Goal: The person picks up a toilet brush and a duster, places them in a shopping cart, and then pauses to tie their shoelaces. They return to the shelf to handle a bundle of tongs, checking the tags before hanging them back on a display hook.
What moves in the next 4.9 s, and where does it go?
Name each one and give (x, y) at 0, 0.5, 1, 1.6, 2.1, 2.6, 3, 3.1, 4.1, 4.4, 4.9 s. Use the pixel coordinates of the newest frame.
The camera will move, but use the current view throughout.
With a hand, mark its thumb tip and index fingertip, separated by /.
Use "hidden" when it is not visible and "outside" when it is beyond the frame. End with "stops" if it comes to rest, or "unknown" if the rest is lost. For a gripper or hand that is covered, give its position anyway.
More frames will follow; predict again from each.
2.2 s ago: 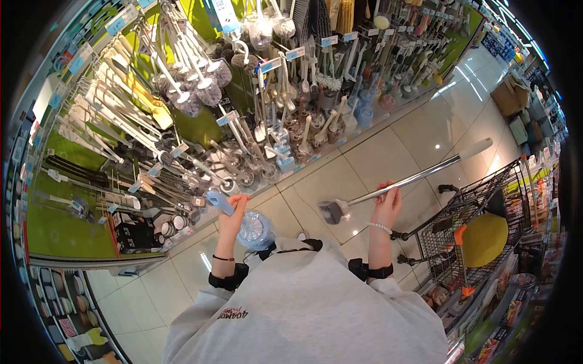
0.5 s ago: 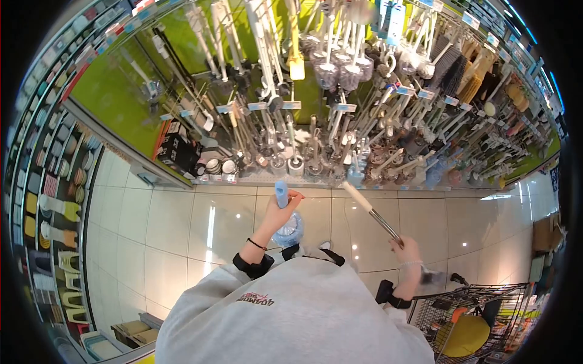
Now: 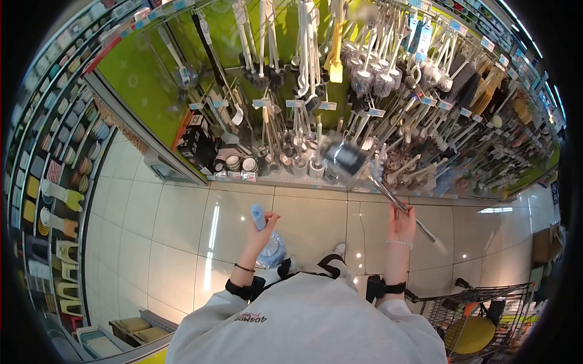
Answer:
blue toilet brush with holder: (268, 242) (247, 247) (250, 249) (245, 240) (244, 233) (250, 222) (231, 217) (223, 219) (228, 224) (227, 229) (226, 234)
long metal brush with cream grip: (383, 189) (366, 187) (366, 194) (300, 233) (301, 229) (289, 236) (278, 231) (277, 232) (282, 231) (288, 234) (288, 238)
left hand: (276, 217)/(278, 218) (249, 224)/(252, 226) (254, 225)/(258, 226) (228, 214)/(236, 205) (236, 199)/(242, 197) (229, 191)/(236, 188) (192, 195)/(198, 195) (189, 199)/(195, 197) (194, 199)/(200, 194) (194, 204)/(198, 200) (193, 209)/(195, 201)
right hand: (414, 209)/(408, 207) (391, 208)/(385, 203) (355, 207)/(358, 207) (307, 250)/(312, 244) (311, 248)/(317, 244) (303, 253)/(310, 248) (319, 252)/(324, 250) (317, 251)/(321, 249) (317, 247)/(328, 252) (317, 246)/(328, 250) (318, 250)/(331, 255)

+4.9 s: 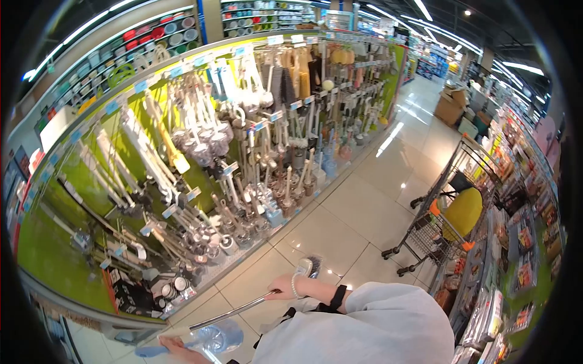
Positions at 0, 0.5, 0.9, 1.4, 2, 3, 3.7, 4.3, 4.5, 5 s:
blue toilet brush with holder: (200, 342) (199, 342) (194, 353) (199, 357) (199, 355) (194, 355) (177, 342) (159, 318) stops
long metal brush with cream grip: (239, 309) (233, 316) (227, 321) (226, 322) (229, 322) (245, 227) (193, 240) (183, 250) stops
left hand: (161, 340)/(159, 335) (166, 340)/(170, 344) (166, 345)/(169, 344) (169, 348)/(170, 347) (168, 344)/(170, 344) (168, 347)/(163, 345) (160, 341)/(160, 340) (147, 324)/(148, 324) stops
right hand: (266, 299)/(280, 293) (270, 301)/(279, 297) (264, 302)/(272, 299) (262, 303)/(271, 299) (266, 303)/(277, 300) (243, 242)/(240, 237) (194, 245)/(196, 240) (180, 252)/(185, 249) (176, 253)/(184, 253) (177, 252)/(184, 248)

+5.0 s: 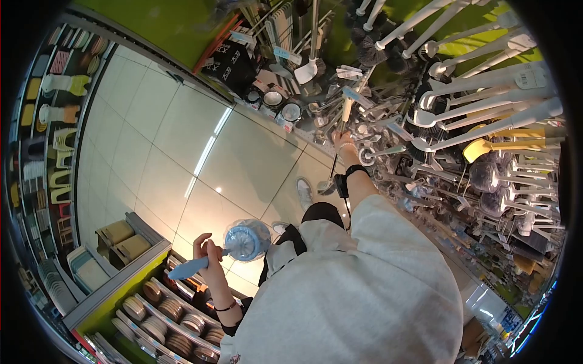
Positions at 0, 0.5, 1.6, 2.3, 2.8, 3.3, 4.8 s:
blue toilet brush with holder: (226, 251) (224, 253) (212, 251) (225, 253) (228, 246) (227, 243) (275, 311)
long metal brush with cream grip: (340, 137) (347, 140) (344, 138) (352, 127) (348, 123) (342, 123) (329, 263)
left hand: (209, 241)/(210, 235) (211, 243)/(210, 237) (214, 239)/(213, 234) (218, 243)/(218, 239) (219, 238)/(219, 233) (219, 234)/(219, 229) (206, 274)/(213, 282)
right hand: (337, 131)/(346, 134) (344, 131)/(351, 134) (341, 131)/(349, 135) (347, 117)/(358, 120) (345, 117)/(351, 118) (337, 117)/(343, 118) (329, 327)/(335, 303)

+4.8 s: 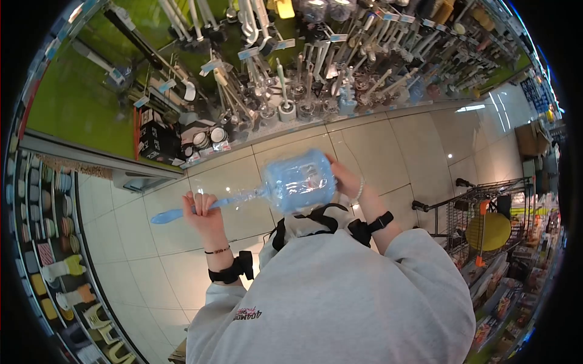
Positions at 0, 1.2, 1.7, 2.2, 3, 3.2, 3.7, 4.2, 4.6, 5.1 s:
blue toilet brush with holder: (262, 191) (475, 185) (367, 192) (367, 192) (403, 166) (403, 168) (409, 151) (402, 152) stops
left hand: (180, 196)/(187, 197) (468, 197)/(473, 193) (453, 112)/(451, 108) (442, 124)/(435, 119) (434, 133)/(423, 123) (434, 132)/(422, 122) (427, 129)/(416, 121) (429, 133)/(417, 124) (432, 134)/(419, 125) (463, 158)/(464, 159)
right hand: (329, 165)/(318, 154) (482, 193)/(483, 185) (471, 166)/(470, 168) (458, 159)/(457, 160) (411, 151)/(412, 152) (412, 155)/(412, 152) (420, 142)/(419, 138) (419, 170)/(420, 171) stops

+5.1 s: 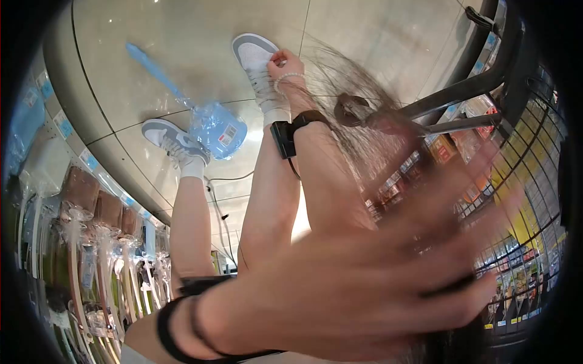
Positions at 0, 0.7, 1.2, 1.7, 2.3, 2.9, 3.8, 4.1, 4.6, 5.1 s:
left hand: (416, 313)/(471, 265) (362, 351)/(366, 338) (366, 348)/(372, 337) (362, 357)/(361, 350) (352, 359)/(353, 351) (299, 226)/(297, 207) (274, 95)/(268, 62) (273, 96)/(273, 63) (291, 85)/(282, 58) (297, 92)/(278, 62)
right hand: (268, 61)/(273, 58) (270, 54)/(274, 51) (273, 55)/(273, 53) (270, 58)/(271, 56) (273, 54)/(277, 51) (269, 59)/(273, 52) (273, 55)/(277, 58) (272, 56)/(276, 60) (276, 53)/(277, 58) (278, 49)/(279, 49)

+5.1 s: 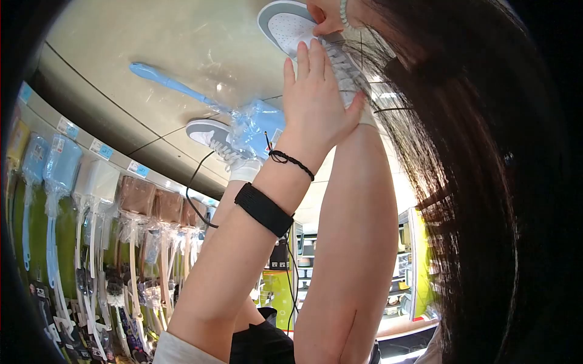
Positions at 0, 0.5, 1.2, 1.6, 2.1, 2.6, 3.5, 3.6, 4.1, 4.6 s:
left hand: (358, 94)/(321, 48) (362, 95)/(342, 57) (358, 94)/(333, 52) (356, 99)/(329, 51) (346, 98)/(321, 48) (345, 104)/(320, 47) (332, 138)/(311, 92) (309, 165)/(291, 120) (237, 315)/(223, 290) (248, 305)/(241, 292)
right hand: (321, 25)/(325, 23) (324, 29)/(326, 26) (325, 29)/(324, 24) (322, 34)/(324, 30) (303, 45)/(312, 38) (321, 33)/(328, 28) (319, 24)/(327, 17) (317, 4)/(322, 1) (197, 82)/(201, 67) (212, 111)/(222, 98)

